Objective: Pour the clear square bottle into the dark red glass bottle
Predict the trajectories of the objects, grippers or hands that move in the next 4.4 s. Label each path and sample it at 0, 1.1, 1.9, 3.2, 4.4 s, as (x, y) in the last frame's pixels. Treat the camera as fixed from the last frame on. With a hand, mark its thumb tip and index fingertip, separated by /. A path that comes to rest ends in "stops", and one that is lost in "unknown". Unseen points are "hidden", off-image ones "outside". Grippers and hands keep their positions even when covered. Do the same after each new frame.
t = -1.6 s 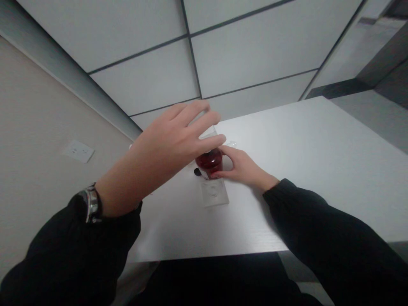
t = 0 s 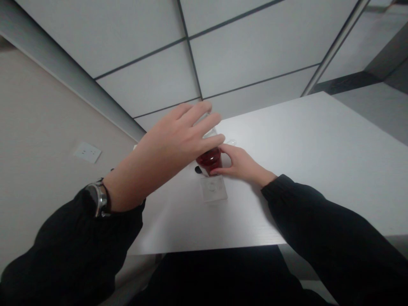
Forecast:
clear square glass bottle: (205, 131) (196, 134) (192, 138) (194, 136) (198, 132)
left hand: (206, 149)/(220, 144) (186, 142)/(211, 132) (180, 143)/(202, 122) (182, 140)/(208, 130) (186, 136)/(214, 134)

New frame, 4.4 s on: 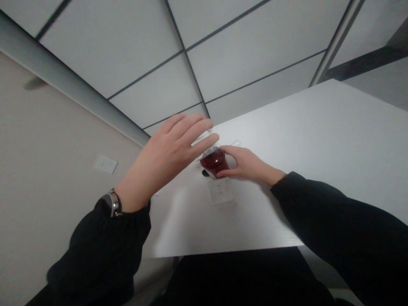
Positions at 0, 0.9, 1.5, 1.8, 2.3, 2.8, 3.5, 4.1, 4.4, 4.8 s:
clear square glass bottle: (200, 139) (203, 136) (203, 136) (204, 135) (206, 135) (202, 137) (177, 158) (190, 204) stops
left hand: (190, 143)/(216, 139) (196, 143)/(219, 141) (197, 144)/(220, 142) (198, 146)/(222, 143) (202, 145)/(222, 143) (195, 146)/(221, 139) (187, 167)/(171, 148) (195, 213)/(184, 190) (189, 201)/(175, 171) (214, 165)/(208, 136)
right hand: (216, 175)/(211, 150) (215, 174)/(211, 151) (215, 175)/(211, 151) (215, 174)/(211, 150) (215, 174)/(212, 151) (215, 175)/(210, 150) (217, 176)/(212, 150) (221, 181)/(216, 152) (229, 209)/(235, 173) (221, 208)/(229, 182)

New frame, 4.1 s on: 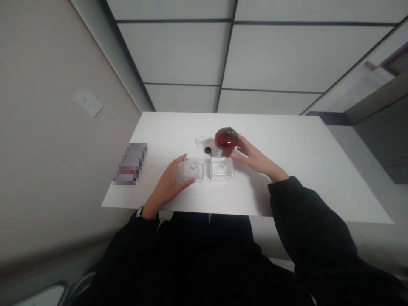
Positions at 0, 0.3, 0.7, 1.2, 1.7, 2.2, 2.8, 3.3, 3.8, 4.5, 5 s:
dark red glass bottle: (226, 142) (226, 142) (226, 142) (225, 154) (225, 167) stops
clear square glass bottle: (222, 168) (222, 168) (224, 171) (255, 184) (272, 168) (261, 153) (256, 148) (253, 146) (248, 144) stops
left hand: (194, 178)/(186, 156) (200, 163)/(191, 134) (228, 141)/(230, 115) (229, 155)/(230, 140) (197, 141)/(199, 131) (191, 151)/(193, 150) (188, 146)/(177, 158) stops
right hand: (229, 157)/(228, 133) (226, 180)/(236, 156) (216, 180)/(228, 161) (245, 193)/(258, 173) (255, 179)/(279, 152) (247, 166)/(269, 136) (247, 162)/(264, 131) (245, 161)/(262, 130) (242, 157)/(258, 128) (242, 157)/(254, 131) (244, 155)/(256, 129)

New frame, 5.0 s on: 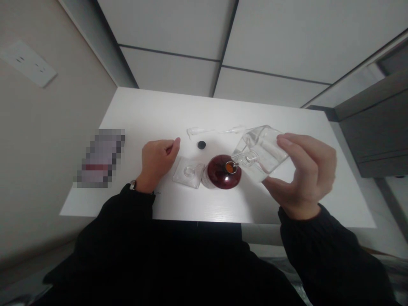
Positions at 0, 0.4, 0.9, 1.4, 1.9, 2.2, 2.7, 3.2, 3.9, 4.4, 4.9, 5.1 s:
right hand: (252, 162)/(284, 134) (251, 161)/(283, 133) (254, 163)/(286, 133) (252, 167)/(282, 135) (255, 165)/(282, 134) (255, 163)/(282, 134) (255, 161)/(283, 134) (254, 166)/(283, 135) (262, 174)/(280, 135) (262, 170)/(285, 134) (258, 164)/(289, 131) (260, 165)/(289, 132)

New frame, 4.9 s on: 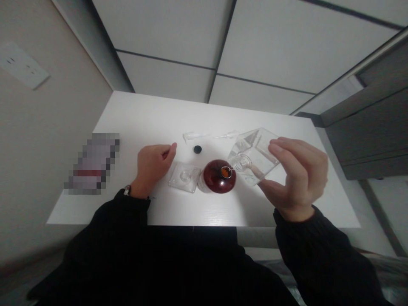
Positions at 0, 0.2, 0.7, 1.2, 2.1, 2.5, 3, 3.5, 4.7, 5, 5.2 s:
right hand: (252, 169)/(278, 139) (253, 170)/(278, 140) (255, 175)/(275, 144) (251, 167)/(275, 145) (252, 169)/(275, 143) (252, 173)/(275, 144) (253, 176)/(275, 144) (255, 171)/(275, 142) (255, 183)/(272, 146) (255, 178)/(272, 147) (249, 170)/(272, 148)

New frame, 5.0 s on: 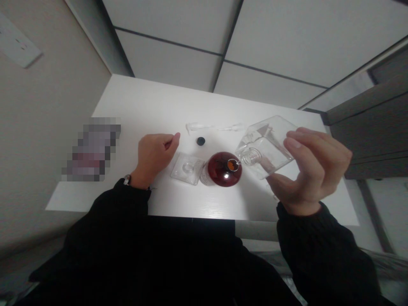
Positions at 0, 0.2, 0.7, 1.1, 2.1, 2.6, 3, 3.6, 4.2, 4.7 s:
right hand: (265, 172)/(291, 138) (259, 163)/(291, 140) (266, 161)/(292, 138) (266, 166)/(291, 139) (266, 167)/(292, 138) (269, 163)/(293, 137) (265, 160)/(292, 137) (267, 165)/(289, 139) stops

